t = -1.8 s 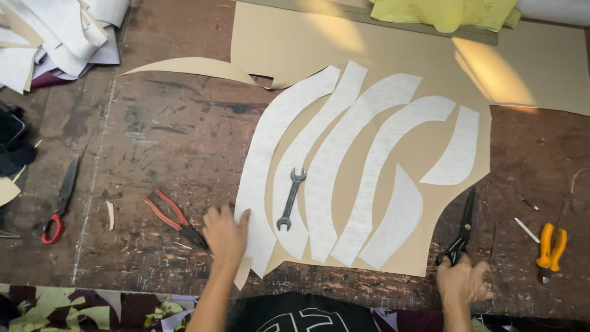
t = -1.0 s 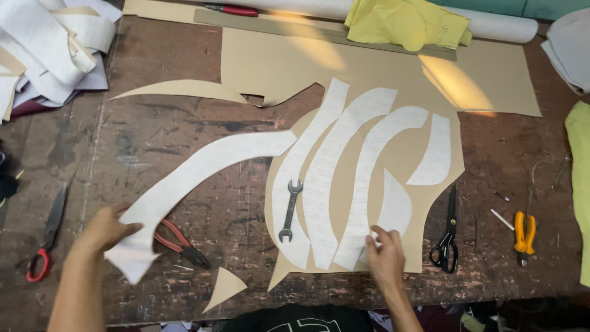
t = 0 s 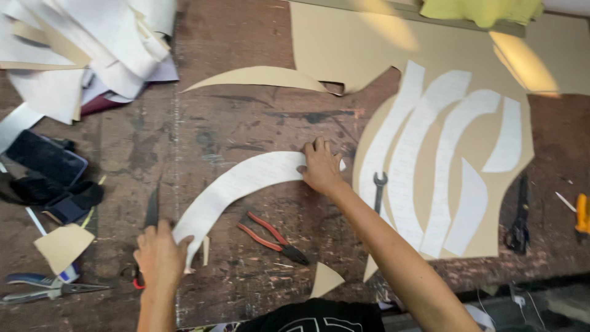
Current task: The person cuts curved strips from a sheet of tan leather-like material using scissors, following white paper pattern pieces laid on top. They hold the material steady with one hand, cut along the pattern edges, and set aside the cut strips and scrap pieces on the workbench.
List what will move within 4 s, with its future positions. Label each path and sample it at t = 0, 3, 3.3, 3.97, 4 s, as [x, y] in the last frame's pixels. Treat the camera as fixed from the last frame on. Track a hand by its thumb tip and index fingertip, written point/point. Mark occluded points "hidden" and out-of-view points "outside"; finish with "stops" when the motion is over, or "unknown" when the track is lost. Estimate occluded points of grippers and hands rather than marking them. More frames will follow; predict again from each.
long curved white pattern with cut tan strip: [230, 184] [264, 151] stops
red-handled pliers: [277, 242] [277, 246] [287, 250] [399, 112] [401, 108]
right hand: [304, 170]/[308, 151] [294, 268]/[298, 246] [299, 276]/[296, 250] [382, 131]/[388, 132] [384, 127]/[391, 129]

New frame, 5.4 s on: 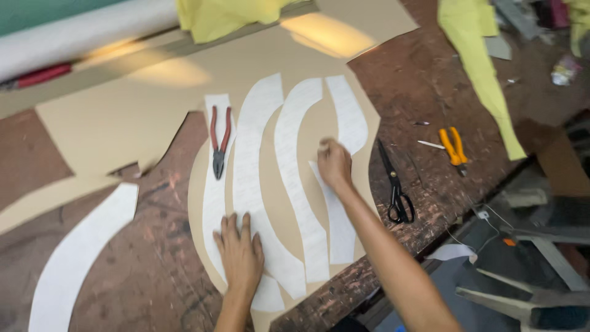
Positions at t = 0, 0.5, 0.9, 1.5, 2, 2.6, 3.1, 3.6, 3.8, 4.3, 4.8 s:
large tan leather-like sheet: [272, 152] [272, 152] [272, 152] [272, 174] [269, 166] [268, 164] stops
left hand: [256, 237]/[247, 216] [255, 224]/[241, 209] [213, 279]/[200, 287] [211, 274]/[205, 282] [211, 273]/[206, 278] [213, 278]/[206, 285] [215, 277]/[209, 272] [278, 232]/[273, 219] [301, 234]/[286, 220] [312, 230]/[292, 208] [277, 238]/[262, 226]
right hand: [323, 151]/[322, 143] [275, 85]/[282, 72] [308, 93]/[311, 81] [385, 242]/[394, 227] [378, 228]/[382, 229] [379, 229]/[384, 229] [372, 190]/[375, 190] [326, 99]/[325, 89] [317, 87]/[321, 71] [317, 83]/[320, 79] [298, 78]/[299, 69]

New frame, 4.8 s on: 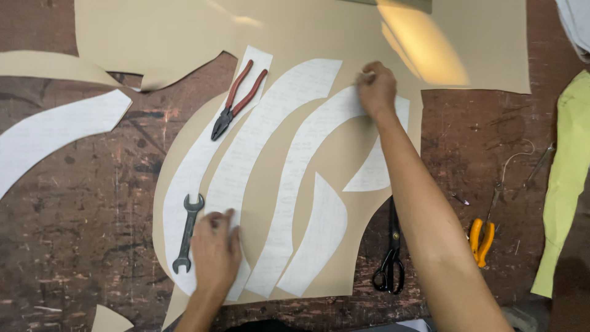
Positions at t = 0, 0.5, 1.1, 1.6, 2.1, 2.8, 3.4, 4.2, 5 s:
wide curved white pattern strip: [238, 161] [240, 165] [243, 163] [249, 151] [251, 152] [244, 163] [232, 179] stops
left hand: [238, 233]/[230, 212] [221, 229]/[207, 213] [222, 230]/[215, 211] [267, 184]/[260, 155] [248, 175]/[240, 153] [222, 176]/[216, 168] [217, 231]/[213, 211] [242, 288]/[244, 248] [180, 265]/[176, 239]
right hand: [359, 78]/[366, 69] [322, 73]/[336, 66] [339, 73]/[348, 60] [326, 78]/[330, 59] [331, 71]/[338, 65] [335, 71]/[342, 65] [349, 144]/[351, 133] [297, 272]/[297, 255] [315, 283]/[327, 260]

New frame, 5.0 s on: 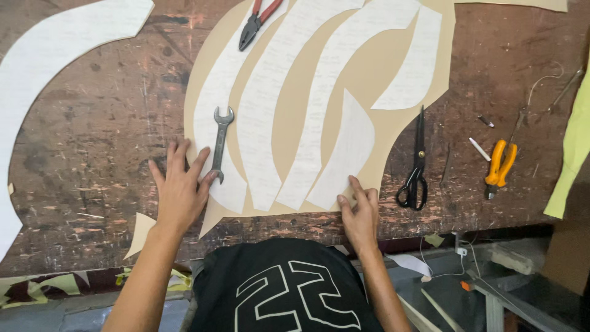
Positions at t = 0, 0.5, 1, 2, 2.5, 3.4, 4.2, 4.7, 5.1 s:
red-handled pliers: [258, 18] [258, 18] [258, 18] [258, 18] [258, 18] [270, 2] [354, 142] [423, 168] [497, 122]
left hand: [213, 176]/[208, 151] [193, 222]/[182, 199] [146, 237]/[130, 224] [207, 211]/[204, 197] [203, 194]/[201, 184] [221, 166]/[212, 172] [192, 165]/[191, 160] unknown
right hand: [342, 197]/[353, 177] [345, 195]/[355, 178] [411, 196]/[438, 186] [406, 190]/[421, 183] [334, 131]/[338, 121] [250, 18]/outside [339, 160]/[356, 148] [401, 180]/[424, 174] [476, 132]/[497, 124]

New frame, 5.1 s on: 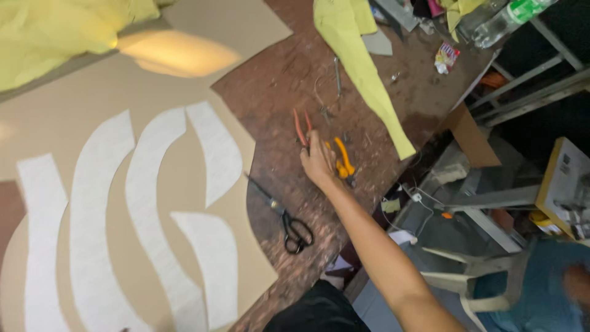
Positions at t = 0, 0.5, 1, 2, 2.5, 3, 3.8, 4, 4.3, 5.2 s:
red-handled pliers: [305, 136] [294, 118] stops
shiny silver combination wrench: [337, 77] [337, 77] [337, 77] [321, 82] [77, 196] [50, 191] [50, 191] [50, 191] [48, 190] [52, 203]
small dark open-ended wrench: hidden [299, 202] [306, 169] [322, 94] [107, 207] [81, 201] [71, 267] stops
right hand: [302, 151]/[309, 136] [307, 121]/[313, 109] [326, 101]/[332, 97] [312, 89]/[312, 86] [83, 208]/[94, 209] [61, 196]/[69, 201] [60, 266]/[65, 248] [63, 256]/[63, 238] [45, 230]/[36, 215] [135, 224]/[124, 217]

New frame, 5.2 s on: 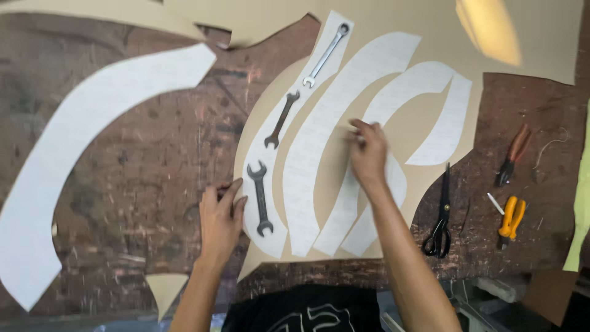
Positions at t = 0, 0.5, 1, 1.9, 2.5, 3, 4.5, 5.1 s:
black tailor's scissors: [442, 217] [442, 217] [444, 212] [346, 281] [326, 278] [320, 277] [295, 286] [283, 285]
large tan leather-like sheet: [350, 120] [350, 120] [350, 120] [334, 151] [334, 151] [332, 149] [337, 147] [337, 151]
left hand: [244, 202]/[240, 183] [250, 280]/[240, 264] [249, 281]/[252, 267] [251, 278]/[241, 269] [253, 266]/[245, 261] [253, 265]/[244, 260] [250, 268]/[246, 269] [248, 267]/[246, 266]
right hand: [355, 135]/[354, 122] [440, 243]/[462, 232] [433, 239]/[441, 233] [378, 294]/[365, 282] [358, 294]/[347, 278] [352, 294]/[342, 276] [321, 317]/[310, 302] [304, 322]/[294, 305]

